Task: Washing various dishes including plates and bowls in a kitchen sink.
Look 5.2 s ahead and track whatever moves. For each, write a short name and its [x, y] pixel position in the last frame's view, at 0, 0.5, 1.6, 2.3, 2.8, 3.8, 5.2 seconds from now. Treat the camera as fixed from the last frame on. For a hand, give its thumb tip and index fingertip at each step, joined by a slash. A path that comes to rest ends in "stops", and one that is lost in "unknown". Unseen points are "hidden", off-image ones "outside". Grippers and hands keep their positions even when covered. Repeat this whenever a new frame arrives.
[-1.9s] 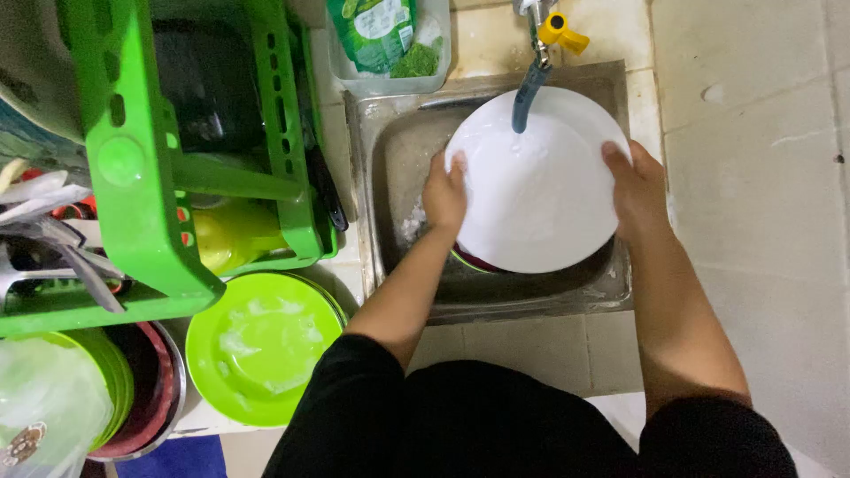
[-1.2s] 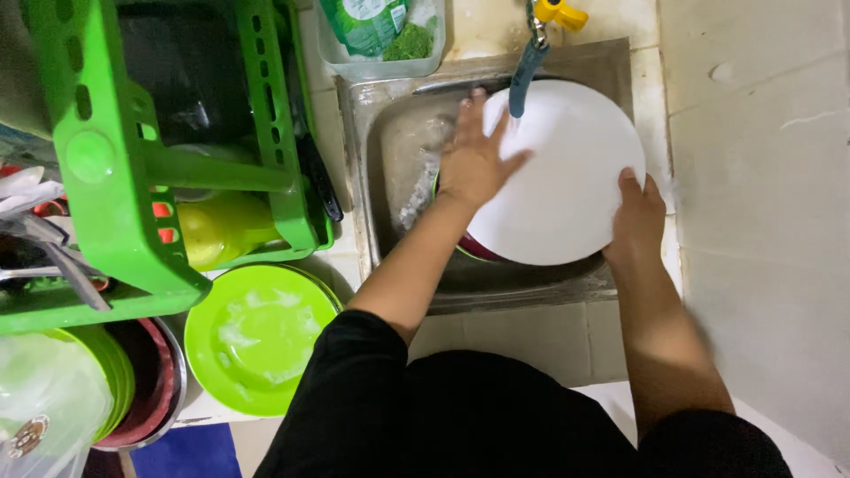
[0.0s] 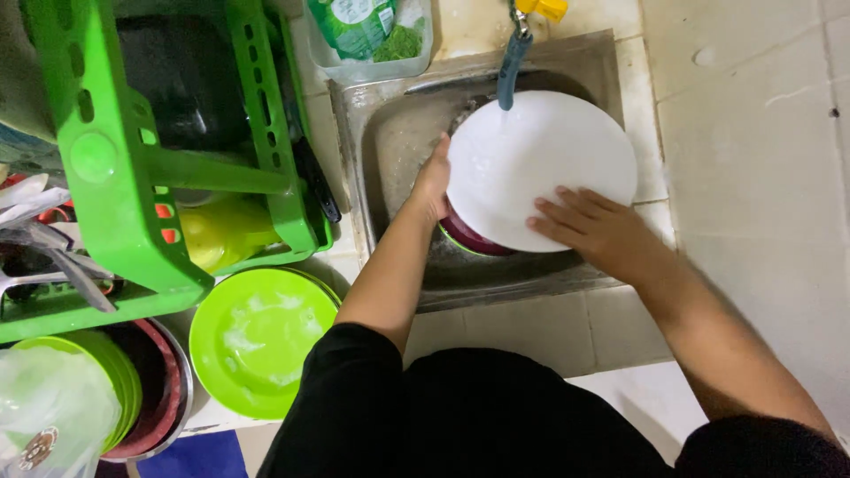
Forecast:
white plate: [541, 171] [577, 185] [525, 182] [515, 149] [517, 149] [508, 152] [534, 158]
left hand: [444, 134]/[471, 146] [453, 194]/[431, 159] [529, 132]/[504, 94] [432, 120]/[454, 120] [432, 120]/[456, 126] [420, 132]/[441, 138] [452, 114]/[456, 117]
right hand: [571, 234]/[527, 223] [633, 189]/[631, 177] [600, 158]/[581, 158] [471, 124]/[467, 93] [483, 102]/[495, 70] [440, 139]/[439, 109] [610, 111]/[593, 110]

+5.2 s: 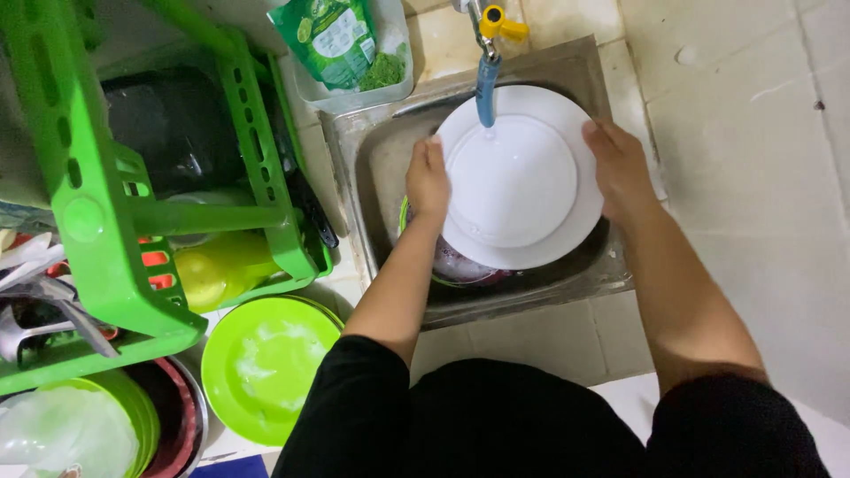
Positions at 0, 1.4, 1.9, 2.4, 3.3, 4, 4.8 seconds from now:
white plate: [518, 177] [493, 170] [494, 172] [587, 174] [519, 184] [506, 178] [502, 185]
left hand: [435, 139]/[440, 141] [414, 163]/[427, 155] [405, 172]/[425, 163] [485, 151]/[508, 158] [443, 175]/[470, 174] [417, 174]/[454, 170] [408, 177]/[451, 169]
right hand: [585, 127]/[571, 127] [463, 117]/[484, 80] [512, 222]/[510, 187] [622, 195]/[677, 138] [485, 148]/[518, 99] [494, 157]/[515, 104] [486, 157]/[506, 105]

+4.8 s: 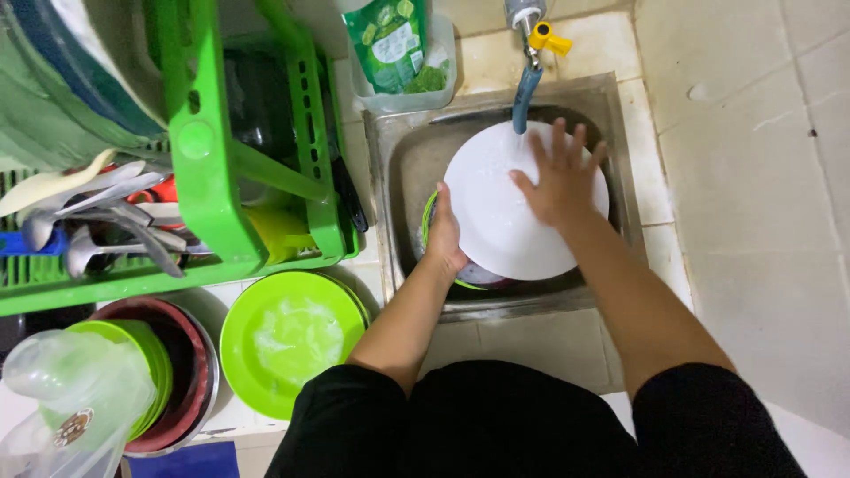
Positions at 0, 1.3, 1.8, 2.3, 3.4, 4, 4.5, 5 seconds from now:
white plate: [525, 200] [701, 227] hidden hidden hidden hidden hidden hidden
left hand: [440, 182]/[478, 182] [538, 158]/[501, 98] unknown
right hand: [513, 174]/[535, 131] [785, 284]/[775, 214] unknown

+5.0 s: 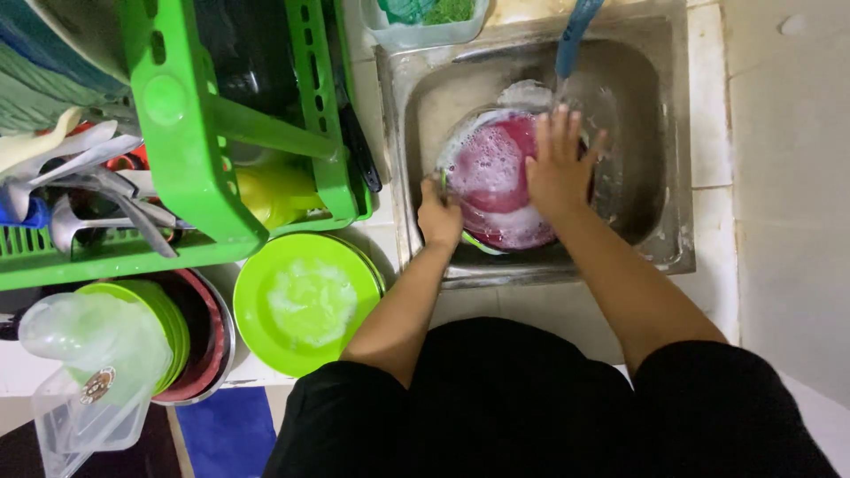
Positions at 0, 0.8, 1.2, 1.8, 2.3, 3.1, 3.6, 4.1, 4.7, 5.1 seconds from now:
clear glass plate: [502, 175] [537, 158] [544, 136] [546, 112] [554, 114] [553, 107] [592, 136] [562, 130] [552, 116] [569, 113]
left hand: [452, 195]/[434, 174] [481, 144]/[487, 140] [545, 96]/[522, 66] [603, 109]/[606, 77] [504, 69]/[510, 95] [481, 64]/[499, 92] [531, 70]/[536, 91] [517, 113]/[519, 80] [483, 88]/[498, 78] [497, 92]/[516, 82]
right hand: [524, 160]/[545, 118] [545, 205]/[537, 188] [587, 117]/[578, 109] [622, 98]/[609, 90] [577, 67]/[580, 58] [528, 72]/[536, 44] [627, 87]/[639, 74] [563, 170]/[575, 125] [540, 169]/[531, 125] [502, 143]/[507, 90]

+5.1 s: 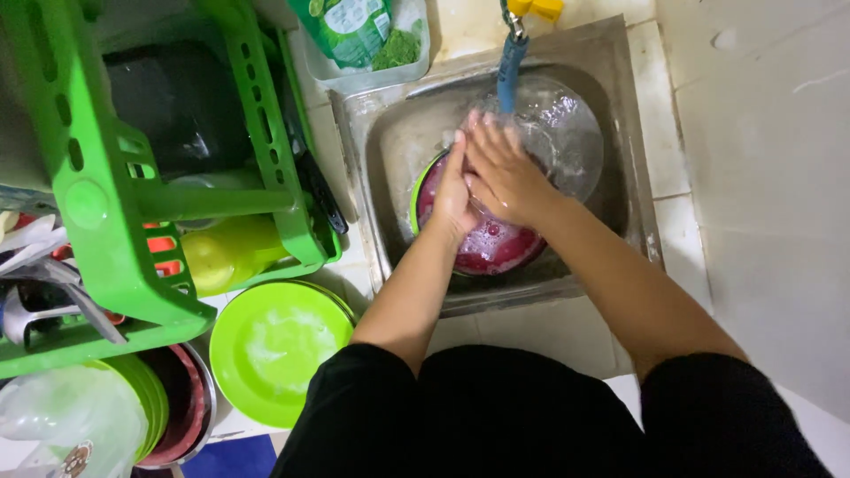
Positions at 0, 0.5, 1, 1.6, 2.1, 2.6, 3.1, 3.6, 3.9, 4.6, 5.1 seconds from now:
clear glass plate: [534, 146] [537, 147] [520, 147] [534, 166] [530, 153] [520, 142] [551, 156] [532, 154] [532, 168] [527, 165] [526, 176]
left hand: [460, 135]/[480, 120] [458, 131]/[482, 123] [452, 135]/[473, 123] [487, 127]/[511, 122] [472, 134]/[493, 158] [445, 126]/[474, 141] [476, 116]/[484, 150] [481, 140]/[487, 120] [472, 143]/[485, 128] [455, 148]/[479, 136] [455, 155]/[477, 142]
right hand: [471, 183]/[469, 133] [475, 159]/[481, 106] [497, 152]/[505, 101] [582, 211]/[554, 195] [548, 94]/[563, 76] [480, 127]/[477, 92] [554, 118]/[576, 103] [545, 206]/[548, 165] [482, 158]/[503, 103] [473, 206]/[466, 156] [479, 175]/[486, 117]

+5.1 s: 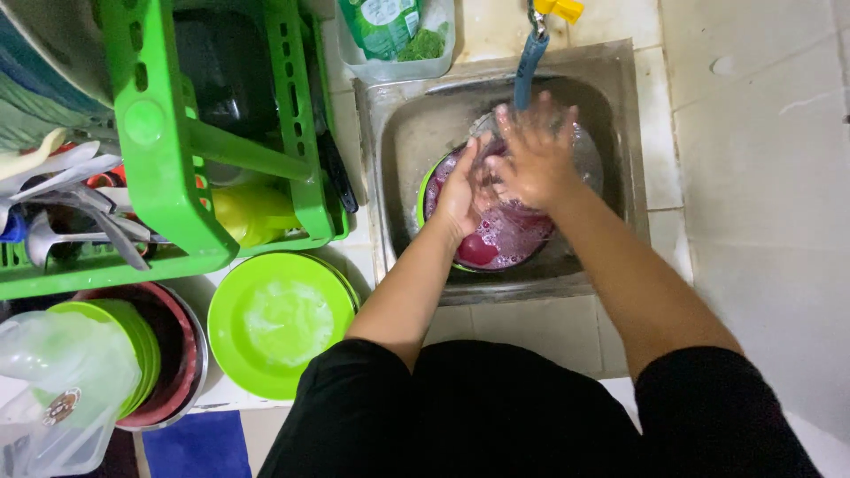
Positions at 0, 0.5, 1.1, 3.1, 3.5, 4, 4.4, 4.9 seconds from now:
clear glass plate: [534, 170] [510, 195] [532, 224] hidden hidden hidden hidden hidden
maroon plate: [490, 206] [490, 206] [490, 206] [490, 206] [490, 206] [490, 206] [491, 197] [515, 214]
left hand: [470, 142]/[489, 135] [455, 155]/[480, 157] [436, 208]/[444, 198] [193, 287]/[166, 242] [223, 274]/[158, 240] [454, 259]/[438, 230] [429, 226]/[425, 214] [426, 220]/[430, 214]
right hand: [490, 164]/[502, 109] [528, 249]/[486, 219] [562, 233]/[556, 211] unknown

